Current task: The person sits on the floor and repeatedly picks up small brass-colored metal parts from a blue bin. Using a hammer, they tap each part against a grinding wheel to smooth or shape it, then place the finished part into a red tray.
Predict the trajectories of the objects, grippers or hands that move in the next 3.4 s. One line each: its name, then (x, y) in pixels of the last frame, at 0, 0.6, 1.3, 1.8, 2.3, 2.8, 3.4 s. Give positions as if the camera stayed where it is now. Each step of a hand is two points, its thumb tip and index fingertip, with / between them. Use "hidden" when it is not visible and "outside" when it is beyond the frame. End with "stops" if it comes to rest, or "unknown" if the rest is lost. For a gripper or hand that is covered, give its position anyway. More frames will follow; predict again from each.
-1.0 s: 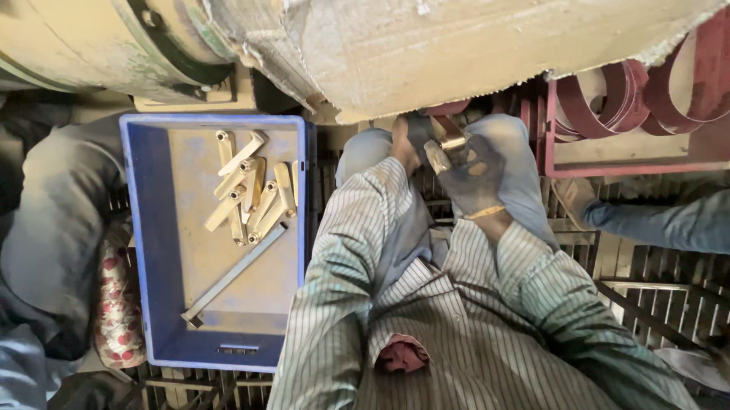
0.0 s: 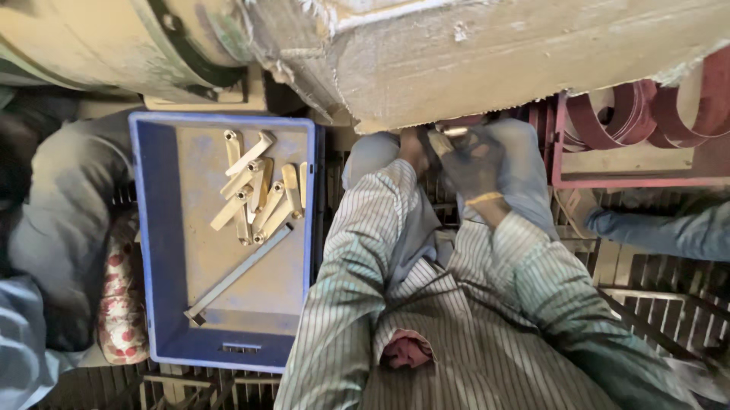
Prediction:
brass lever handle: (453, 129) (489, 207) (455, 220) (417, 212) (312, 205) (245, 183) (245, 183)
dark cloth pad: (427, 148) (444, 225) (450, 266) (429, 254) (336, 239) (289, 227) hidden
left hand: (413, 103)/(436, 105) (434, 221)/(426, 178) (468, 253)/(466, 222) (419, 224)/(421, 203) (316, 215)/(306, 200) (253, 209)/(251, 202) (325, 219)/(303, 216)
right hand: (436, 140)/(445, 143) (548, 231)/(522, 223) (510, 241)/(486, 246) (488, 236)/(467, 235) (527, 217)/(519, 225) (500, 214)/(492, 211) (518, 197)/(535, 180)

